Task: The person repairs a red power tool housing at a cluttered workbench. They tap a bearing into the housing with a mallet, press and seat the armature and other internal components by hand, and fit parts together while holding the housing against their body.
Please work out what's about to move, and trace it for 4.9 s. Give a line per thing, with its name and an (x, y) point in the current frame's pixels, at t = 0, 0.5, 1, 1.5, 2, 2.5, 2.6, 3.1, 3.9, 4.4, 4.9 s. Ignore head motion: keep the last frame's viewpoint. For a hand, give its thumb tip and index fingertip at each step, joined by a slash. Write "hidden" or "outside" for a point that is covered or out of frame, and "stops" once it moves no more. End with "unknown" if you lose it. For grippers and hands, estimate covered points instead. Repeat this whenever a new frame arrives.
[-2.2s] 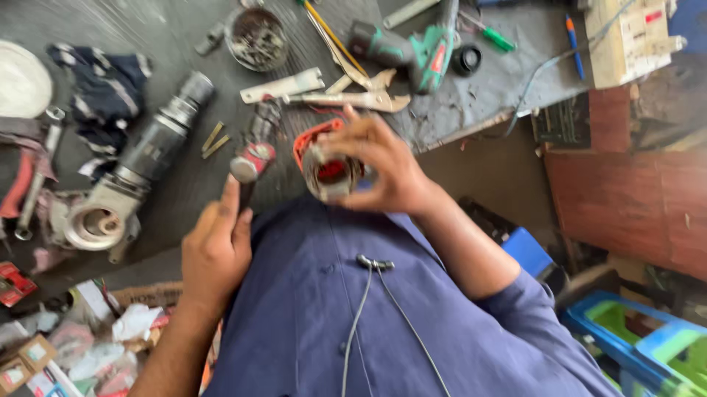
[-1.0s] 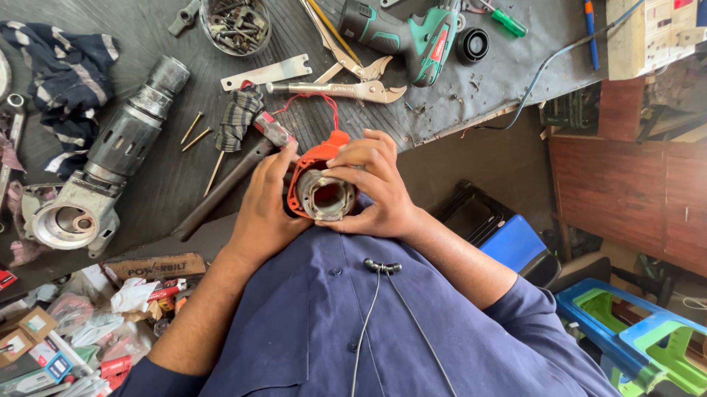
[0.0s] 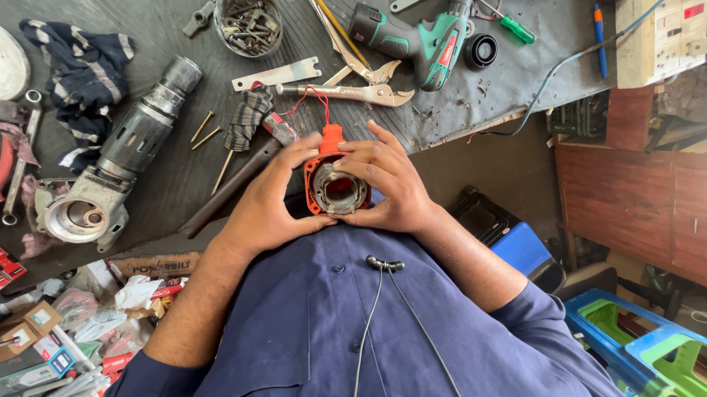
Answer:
red power tool housing: (336, 180) (339, 186) (339, 191) (336, 194) (337, 196) (345, 197) (346, 195) (353, 197) (359, 194) (355, 192) (350, 192)
round metal motor stator: (339, 190) (342, 195) (343, 202) (339, 205) (340, 206) (348, 206) (350, 204) (356, 208) (360, 201) (355, 202) (352, 201)
left hand: (333, 224)/(318, 155) (336, 231)/(323, 154) (336, 235)/(323, 159) (333, 236)/(321, 164) (333, 238)/(322, 164) (332, 235)/(333, 167) (331, 213)/(334, 166) (334, 204)/(338, 169) (337, 208)/(339, 164) (331, 210)/(335, 167) (327, 207)/(332, 166)
right hand: (338, 214)/(339, 168) (340, 218)/(341, 175) (342, 225)/(342, 183) (342, 228)/(336, 185) (342, 227)/(338, 187) (340, 231)/(344, 182) (339, 232)/(345, 181) (344, 227)/(351, 186) (391, 205)/(361, 163) (382, 208)/(355, 173) (372, 222)/(349, 169)

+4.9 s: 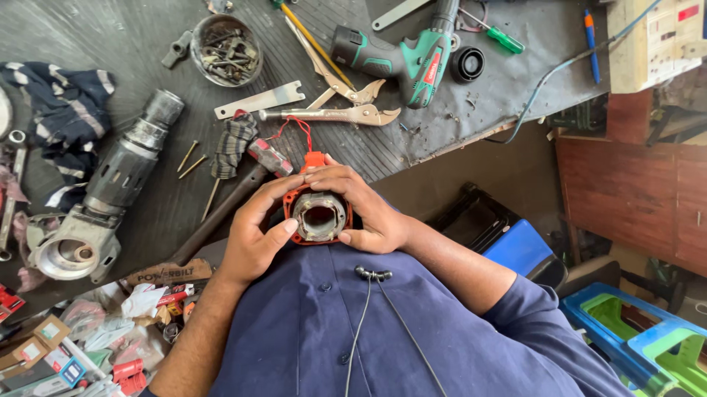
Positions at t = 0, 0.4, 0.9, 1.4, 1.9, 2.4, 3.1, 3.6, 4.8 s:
red power tool housing: (317, 207) (315, 206) (315, 207) (312, 208) (308, 221) (313, 214) (315, 205) (313, 207) (309, 225)
round metal motor stator: (319, 216) (317, 214) (317, 215) (313, 214) (308, 225) (317, 212) (321, 197) (318, 201) (311, 224)
left hand: (295, 222)/(300, 181) (292, 218)/(293, 177) (294, 219)/(298, 172) (287, 221)/(304, 165) (275, 228)/(305, 180) (294, 223)/(300, 174) (198, 246)/(259, 174) (149, 224)/(250, 142) (272, 214)/(181, 186)
right hand: (339, 237)/(314, 185) (333, 245)/(310, 191) (331, 243)/(313, 190) (338, 215)/(318, 167) (340, 219)/(317, 175) (343, 192)/(312, 187) (345, 177)/(314, 170) (344, 182)/(311, 173) (333, 207)/(305, 196)

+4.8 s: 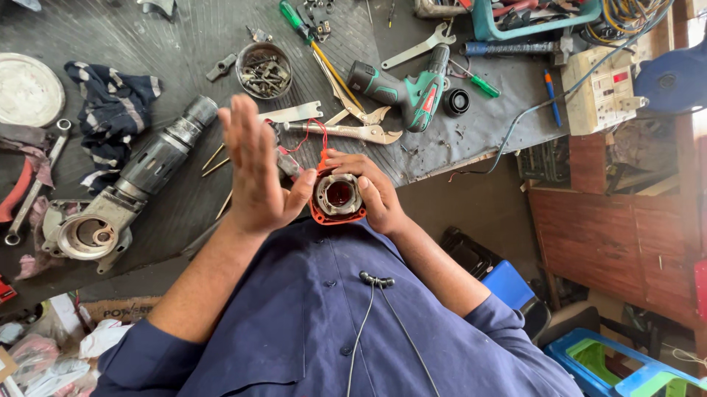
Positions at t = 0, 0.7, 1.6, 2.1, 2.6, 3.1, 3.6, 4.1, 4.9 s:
red power tool housing: (337, 195) (336, 199) (337, 202) (338, 207) (342, 217) (336, 216) (336, 211) (336, 213) (331, 200)
round metal motor stator: (339, 194) (338, 201) (339, 205) (341, 211) (345, 222) (337, 219) (336, 213) (336, 216) (331, 203)
left hand: (314, 175)/(264, 127) (307, 180)/(262, 123) (294, 166)/(263, 118) (296, 185)/(298, 167) (310, 186)/(316, 170) (332, 208)/(333, 169) (332, 206)/(333, 167) (337, 207)/(342, 169) (329, 187)/(335, 156)
right hand: (360, 178)/(335, 173) (357, 186)/(333, 180) (358, 190)/(333, 186) (360, 198)/(337, 192) (367, 209)/(345, 201) (452, 111)/(451, 95) (487, 84)/(488, 71) (465, 93)/(465, 80) (484, 77)/(481, 64)

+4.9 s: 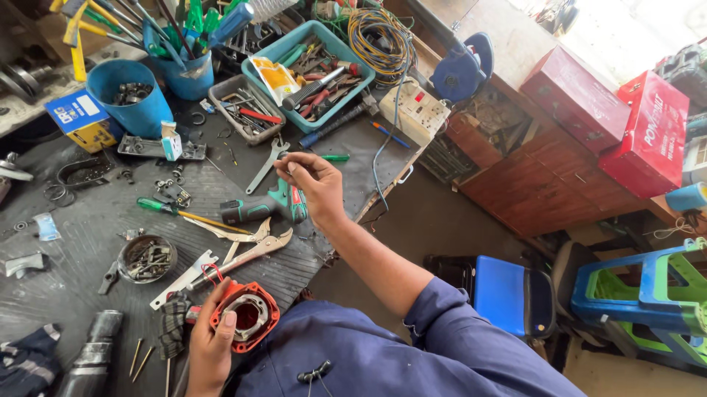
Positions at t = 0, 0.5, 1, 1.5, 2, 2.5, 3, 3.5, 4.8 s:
red power tool housing: (245, 314) (247, 314) (246, 312) (245, 311) (246, 311) (244, 308) (245, 308) (244, 305) (238, 301)
round metal motor stator: (246, 316) (249, 317) (247, 314) (246, 313) (246, 313) (245, 310) (246, 309) (246, 307) (240, 304)
left hand: (233, 305)/(230, 276) (236, 307)/(236, 282) (235, 302)/(238, 278) (235, 299)/(236, 270) (241, 298)/(238, 267) (238, 294)/(237, 264) (238, 296)/(238, 267) (235, 298)/(235, 273) (227, 323)/(201, 276)
right hand: (288, 157)/(281, 150) (282, 160)/(275, 154) (346, 132)/(337, 125) (352, 138)/(344, 131) (353, 131)/(345, 124) (382, 115)/(344, 113) (285, 221)/(269, 227) (264, 228)/(253, 238) (256, 286)/(226, 272)

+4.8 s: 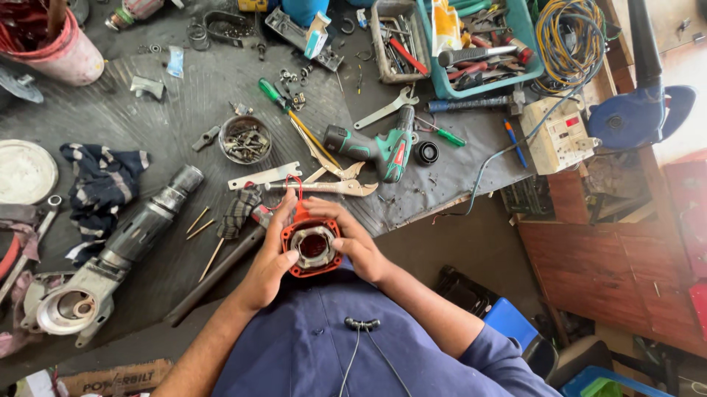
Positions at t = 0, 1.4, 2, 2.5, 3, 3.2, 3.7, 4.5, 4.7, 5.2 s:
red power tool housing: (312, 243) (317, 245) (326, 249) (318, 242) (309, 241) (315, 239) (314, 237) (326, 256) (319, 243) (317, 242)
round metal motor stator: (313, 246) (318, 246) (326, 251) (319, 243) (310, 241) (315, 240) (316, 238) (327, 257) (320, 244) (320, 241)
left hand: (292, 256)/(288, 198) (303, 249)/(313, 210) (306, 253)/(319, 215) (299, 250)/(307, 205) (287, 245)/(288, 200) (291, 245)/(292, 212) (295, 242)/(295, 224) (302, 256)/(302, 239) (300, 249)/(300, 241) (301, 246)/(301, 235)
right hand: (338, 241)/(314, 209) (340, 245)/(322, 215) (350, 252)/(333, 221) (340, 240)/(325, 213) (339, 252)/(330, 198) (336, 239)/(328, 202) (341, 236)/(326, 203) (348, 248)/(331, 218) (338, 243)/(321, 217) (339, 242)/(324, 217)

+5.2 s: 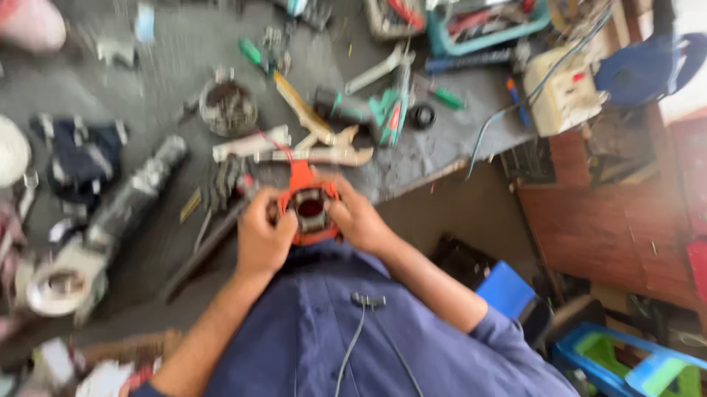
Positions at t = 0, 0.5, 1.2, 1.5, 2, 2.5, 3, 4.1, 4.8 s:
right hand: (331, 209)/(314, 184) (333, 204)/(315, 180) (462, 121)/(462, 113) (450, 120)/(452, 111) (485, 112)/(488, 107) (482, 121)/(484, 113) (493, 116)/(496, 106) (417, 133)/(415, 125) (455, 135)/(452, 126)

